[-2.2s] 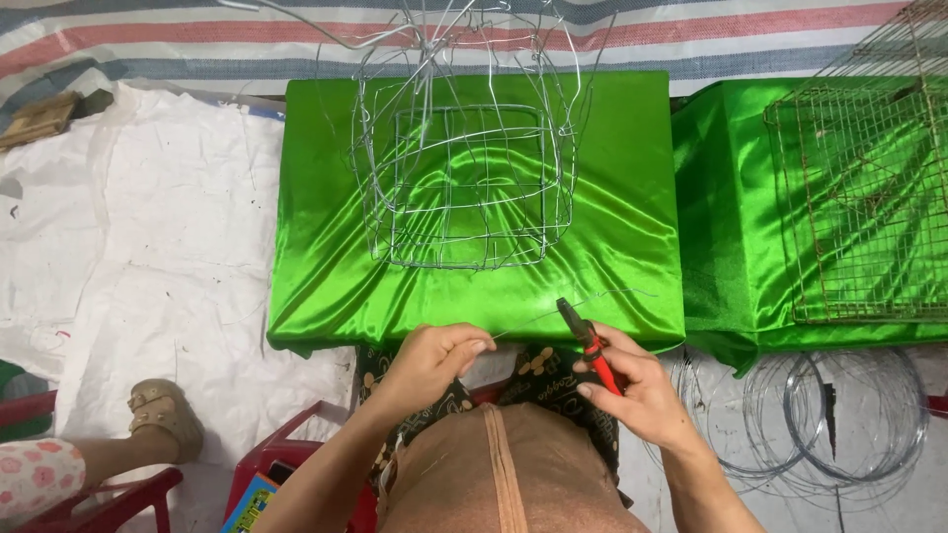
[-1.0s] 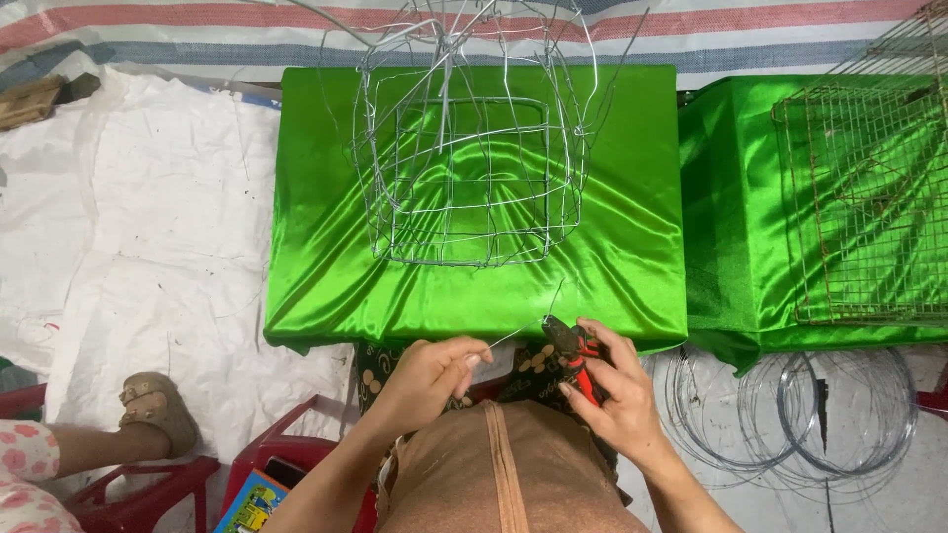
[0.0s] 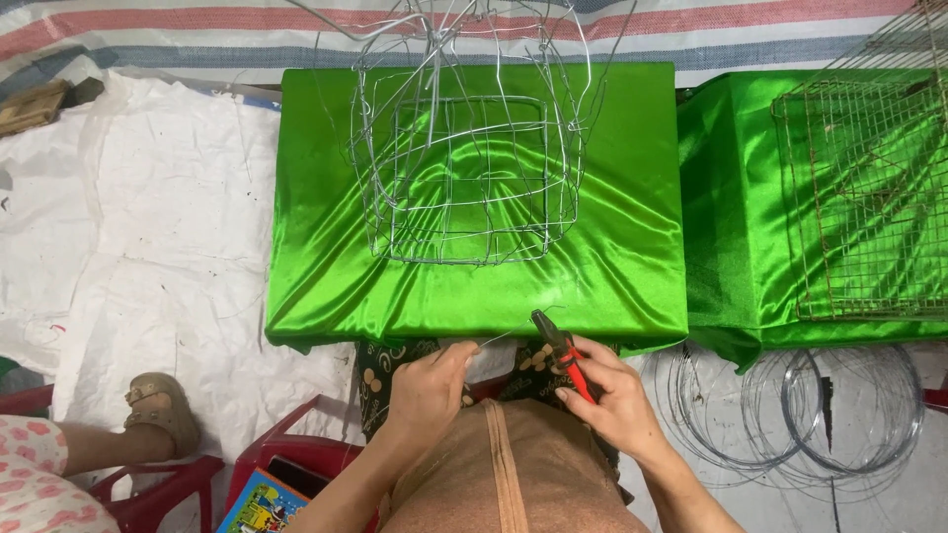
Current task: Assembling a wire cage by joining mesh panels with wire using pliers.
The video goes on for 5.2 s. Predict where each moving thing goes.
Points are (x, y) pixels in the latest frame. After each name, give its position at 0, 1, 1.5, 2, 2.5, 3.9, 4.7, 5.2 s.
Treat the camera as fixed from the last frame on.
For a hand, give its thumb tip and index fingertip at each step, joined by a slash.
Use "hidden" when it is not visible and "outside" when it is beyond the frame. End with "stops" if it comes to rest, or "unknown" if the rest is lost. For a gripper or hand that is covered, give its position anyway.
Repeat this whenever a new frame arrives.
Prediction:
red and black pliers: (566, 355) (543, 377) (541, 377) (540, 370) (541, 375) (541, 368) (545, 374) (560, 385)
thin silver wire piece: (477, 348) (468, 365) (468, 368) (459, 368) (466, 370) (481, 359) (474, 366) (493, 385)
left hand: (462, 358)/(476, 351) (495, 354)/(507, 345) (497, 360)/(512, 349) (489, 349)/(498, 334) (494, 357)/(498, 338) (486, 342)/(494, 326) (488, 360)/(495, 345) (499, 389)/(506, 412)
right hand: (560, 391)/(562, 381) (534, 399)/(540, 368) (535, 403)/(536, 373) (546, 393)/(543, 370) (551, 395)/(548, 378) (559, 403)/(548, 371) (569, 398)/(570, 385) (607, 398)/(594, 387)

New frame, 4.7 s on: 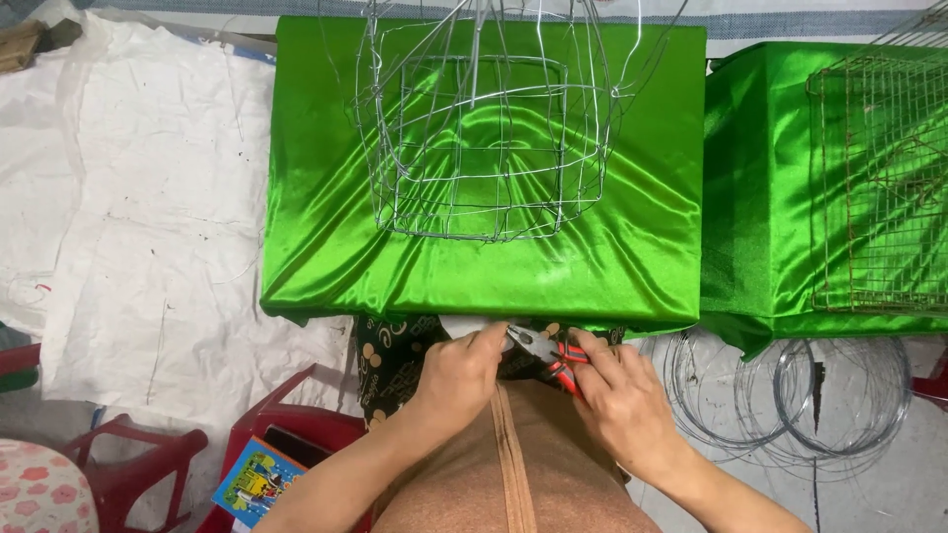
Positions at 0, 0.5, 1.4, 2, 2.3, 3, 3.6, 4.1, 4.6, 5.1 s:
red and black pliers: (555, 358) (569, 370) (548, 363) (549, 370) (550, 375) (562, 378) (576, 401) stops
thin silver wire piece: (481, 348) (501, 368) (506, 338) (499, 340) (499, 348) (498, 357) (479, 382) (446, 391) (433, 392) (432, 400)
left hand: (496, 342)/(505, 326) (508, 374)/(514, 397) (509, 339)/(524, 337) (508, 342)/(521, 337) (516, 352)/(527, 342) (522, 361)/(523, 365) (521, 385)/(536, 390) (518, 372)/(517, 391) (522, 370)/(514, 392) (522, 377)/(521, 400)
right hand: (579, 383)/(581, 371) (619, 385)/(605, 373) (536, 385)/(537, 357) (535, 384)/(537, 354) (540, 382)/(543, 364) (559, 392)/(563, 380) (586, 438)/(575, 441) (583, 454)/(572, 442) (592, 453)/(584, 447) (596, 457)/(584, 455)

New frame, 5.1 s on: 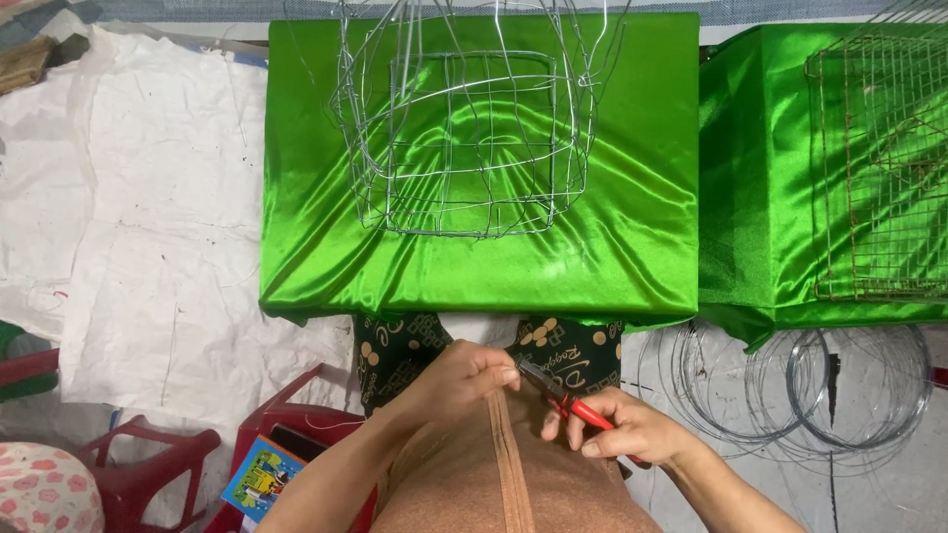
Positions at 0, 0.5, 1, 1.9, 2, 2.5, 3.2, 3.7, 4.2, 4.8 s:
red and black pliers: (569, 403) (564, 389) (566, 390) (563, 383) (563, 379) (571, 392) (565, 389) (556, 379) stops
thin silver wire piece: (422, 397) (432, 392) (414, 398) (414, 397) (414, 396) (417, 406) (423, 402) (412, 397) (393, 387) (388, 386)
left hand: (513, 374)/(512, 396) (516, 363)/(521, 388) (514, 355)/(514, 381) (515, 354)/(504, 380) (515, 352)/(510, 370) (526, 366)/(529, 383) (526, 369)/(512, 390) (508, 344)/(517, 336) (490, 348)/(510, 331) (492, 342)/(515, 338)
right hand: (586, 453)/(574, 450) (568, 422)/(555, 423) (574, 446)/(560, 436) (576, 413)/(558, 409) (577, 399)/(574, 387) (571, 431)/(555, 426) (567, 407)/(552, 402) (549, 424)/(532, 397) (546, 421)/(534, 410) (544, 424)/(536, 420)

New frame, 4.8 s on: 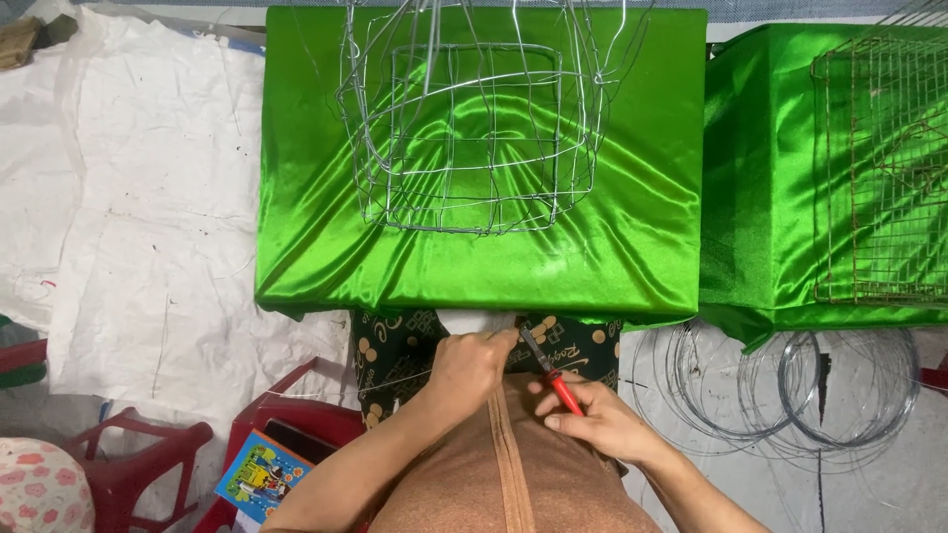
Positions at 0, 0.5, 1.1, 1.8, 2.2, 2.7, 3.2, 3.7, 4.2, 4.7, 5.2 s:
thin silver wire piece: (388, 383) (390, 384) (354, 367) (372, 376) (373, 372) (374, 368) (377, 355) (375, 346) (367, 369) (387, 380) (389, 385)
left hand: (493, 340)/(516, 336) (500, 341)/(510, 341) (486, 336)/(507, 332) (494, 343)/(509, 347) (494, 338)/(514, 333) (502, 342)/(516, 326) (508, 344)/(522, 324) (510, 343)/(521, 325) (500, 344)/(517, 329) (518, 345)/(531, 338) (527, 357)/(540, 348)
right hand: (545, 424)/(537, 418) (545, 422)/(542, 426) (543, 420)/(535, 419) (543, 422)/(535, 418) (542, 421)/(539, 422) (548, 419)/(549, 425) (551, 417)/(543, 420) (548, 410)/(549, 421) (561, 393)/(571, 400) (558, 416)/(545, 404) (556, 396)/(563, 393)

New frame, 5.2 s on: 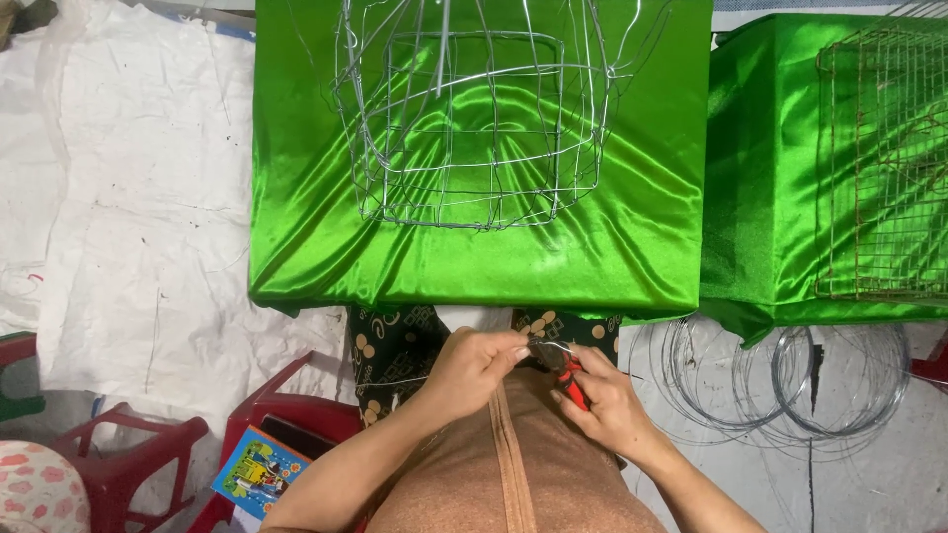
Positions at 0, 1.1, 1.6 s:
left hand: (526, 354)/(539, 344) (510, 325)/(519, 311) (516, 342)/(526, 336)
right hand: (555, 392)/(562, 388) (547, 420)/(530, 395) (561, 415)/(551, 412)

